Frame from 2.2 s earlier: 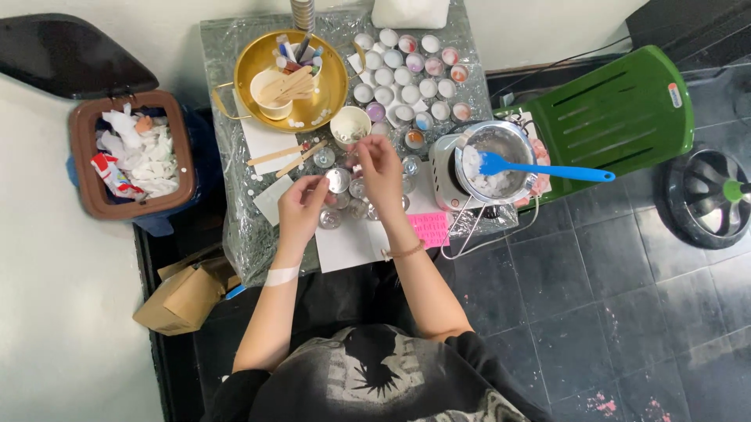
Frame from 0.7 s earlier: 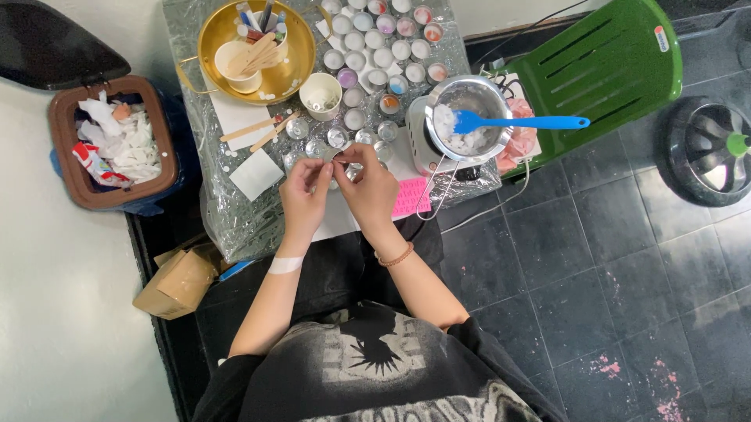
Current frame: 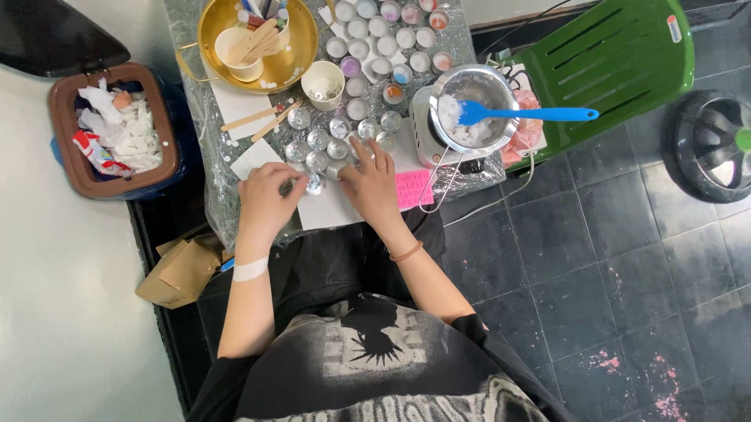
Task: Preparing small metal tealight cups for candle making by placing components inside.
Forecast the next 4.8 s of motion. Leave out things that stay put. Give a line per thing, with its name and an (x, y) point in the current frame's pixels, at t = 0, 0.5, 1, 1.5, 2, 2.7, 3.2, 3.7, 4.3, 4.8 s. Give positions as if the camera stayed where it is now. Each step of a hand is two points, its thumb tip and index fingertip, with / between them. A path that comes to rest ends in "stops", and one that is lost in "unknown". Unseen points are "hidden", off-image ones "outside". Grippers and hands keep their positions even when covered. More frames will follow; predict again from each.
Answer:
small metal tealight cup: (315, 184) (328, 200) stops
white square sticker sheet: (255, 159) (255, 159) (255, 159) (267, 164) (287, 175) (298, 177) (272, 161) (271, 169) stops
left hand: (305, 181)/(300, 178) (316, 189)/(313, 181) (312, 190)/(306, 183) (265, 173)/(251, 157) (283, 169)/(268, 162) (310, 176)/(301, 167) (260, 156)/(251, 149) (345, 174)/(341, 167) (340, 173)/(337, 170) (341, 175)/(336, 174)
right hand: (345, 185)/(342, 171) (345, 184)/(347, 157) (341, 190)/(339, 164) (345, 186)/(349, 160) (325, 181)/(325, 170) (323, 180)/(325, 174) (350, 174)/(353, 168) (353, 172)/(349, 170) (347, 176)/(348, 172) (346, 175)/(347, 170)

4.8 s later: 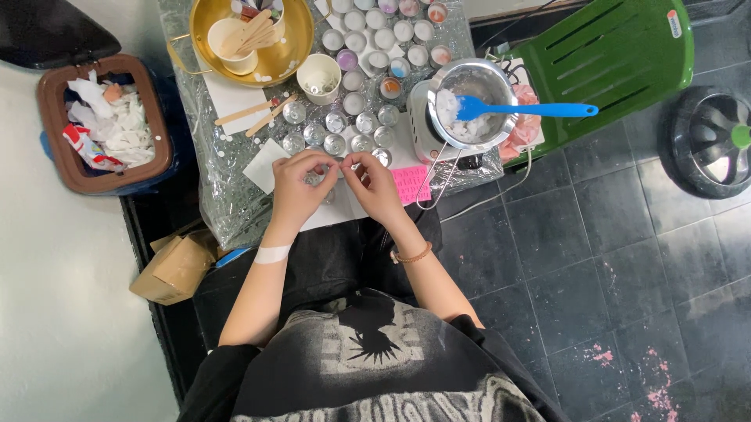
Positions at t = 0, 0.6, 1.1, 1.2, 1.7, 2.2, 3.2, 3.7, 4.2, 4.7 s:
left hand: (338, 169)/(333, 169) (340, 172)/(331, 169) (338, 175)/(332, 170) (338, 175)/(332, 171) (337, 176)/(332, 173) (331, 174)/(324, 171) (336, 170)/(331, 165) (334, 171)/(332, 168) (316, 162)/(319, 159) (255, 142)/(257, 141)

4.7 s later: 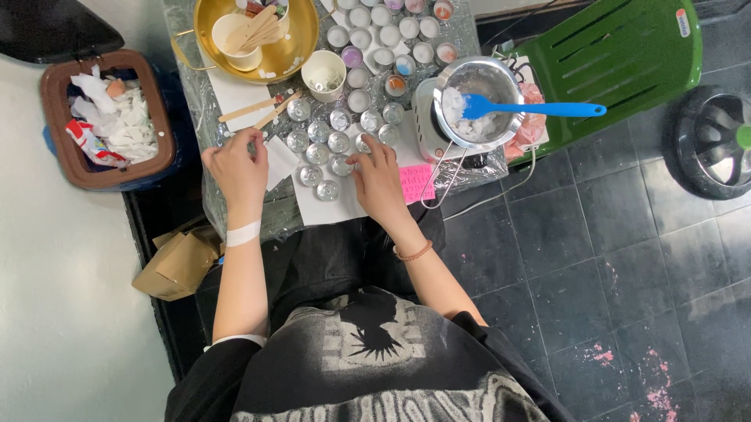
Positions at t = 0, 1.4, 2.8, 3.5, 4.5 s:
small metal tealight cup: (341, 165) (347, 155) (339, 157) (329, 143) (319, 145)
left hand: (259, 139)/(261, 138) (340, 169)/(340, 142) (333, 155)/(335, 144) (314, 149)/(314, 136) (320, 157)/(307, 138)
right hand: (356, 174)/(351, 164) (347, 173)/(349, 155) (339, 175)/(343, 158) (331, 158)/(347, 132) (335, 120)/(341, 112)

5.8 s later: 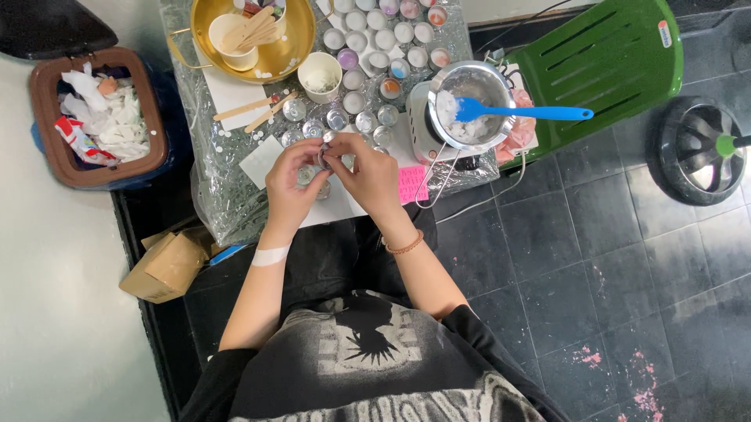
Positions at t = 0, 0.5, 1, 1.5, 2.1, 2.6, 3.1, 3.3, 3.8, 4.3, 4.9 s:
small metal tealight cup: (318, 194) (318, 194) (318, 194) (318, 194) (318, 194) (318, 194) (318, 194) (323, 186) (332, 170) stops
small metal tealight cup: (323, 156) (320, 147) (329, 154) (331, 163) (345, 149) stops
white square sticker sheet: (261, 161) (261, 161) (261, 161) (261, 161) (284, 168) (324, 139) (302, 142) (265, 144) (258, 149) stops
left hand: (330, 172)/(317, 148) (329, 159)/(313, 130) (332, 171)/(322, 129) (337, 180)/(334, 150) (272, 159)/(266, 155) (318, 156)/(311, 148) (283, 143)/(273, 137) (252, 139)/(244, 138) (246, 152)/(225, 140) (349, 167)/(346, 158) (346, 172)/(340, 169)
right hand: (328, 157)/(334, 140) (330, 146)/(337, 118) (346, 178)/(349, 170) (361, 172)/(360, 162) (341, 169)/(344, 164) (324, 159)/(323, 144) (326, 169)/(332, 162) (313, 218)/(315, 211) (316, 198)/(319, 190) (356, 171)/(355, 165) (350, 174)/(348, 170)

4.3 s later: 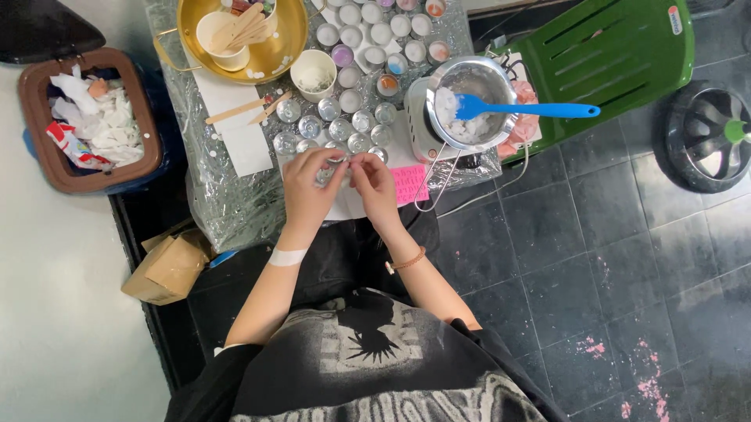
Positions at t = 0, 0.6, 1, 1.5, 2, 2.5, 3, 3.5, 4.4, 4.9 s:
left hand: (346, 165)/(342, 156) (342, 170)/(336, 167) (340, 170)/(336, 167) (341, 171)/(336, 170) (340, 176)/(332, 172) (339, 177)/(335, 172) (336, 174)/(335, 165) stops
right hand: (353, 167)/(352, 161) (347, 171)/(345, 167) (347, 170)/(345, 168) (346, 172)/(345, 168) (340, 179)/(343, 176) (341, 175)/(340, 177) (342, 171)/(342, 171) (340, 164)/(335, 170) stops

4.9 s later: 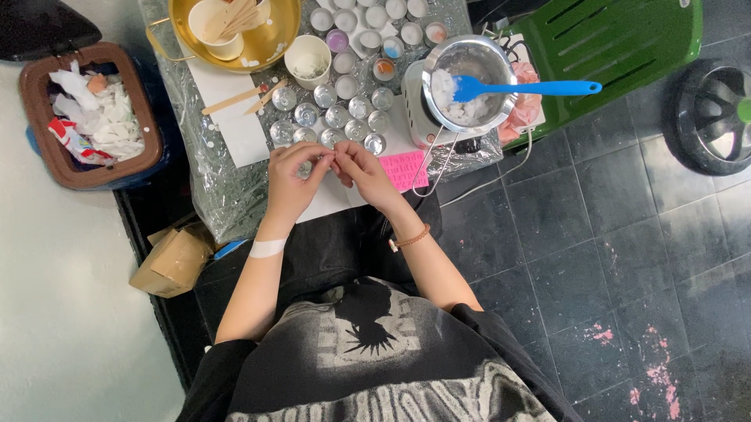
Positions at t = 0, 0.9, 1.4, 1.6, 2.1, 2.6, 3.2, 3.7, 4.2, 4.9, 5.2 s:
left hand: (331, 158)/(328, 156) (327, 160)/(325, 156) (329, 157)/(326, 156) (331, 155)/(326, 153) (300, 128)/(302, 130) (259, 56)/(254, 60) (279, 87)/(280, 81) (333, 141)/(341, 118) (341, 146)/(349, 119) (339, 144)/(345, 131) (339, 143)/(345, 131)
right hand: (338, 154)/(337, 163) (333, 161)/(336, 159) (336, 157)/(334, 161) (338, 152)/(335, 158) (337, 148)/(336, 153) (352, 140)/(359, 135) (348, 158)/(348, 148) (344, 160)/(352, 142) (344, 163)/(349, 140) (340, 165)/(345, 144) (342, 167)/(343, 147)

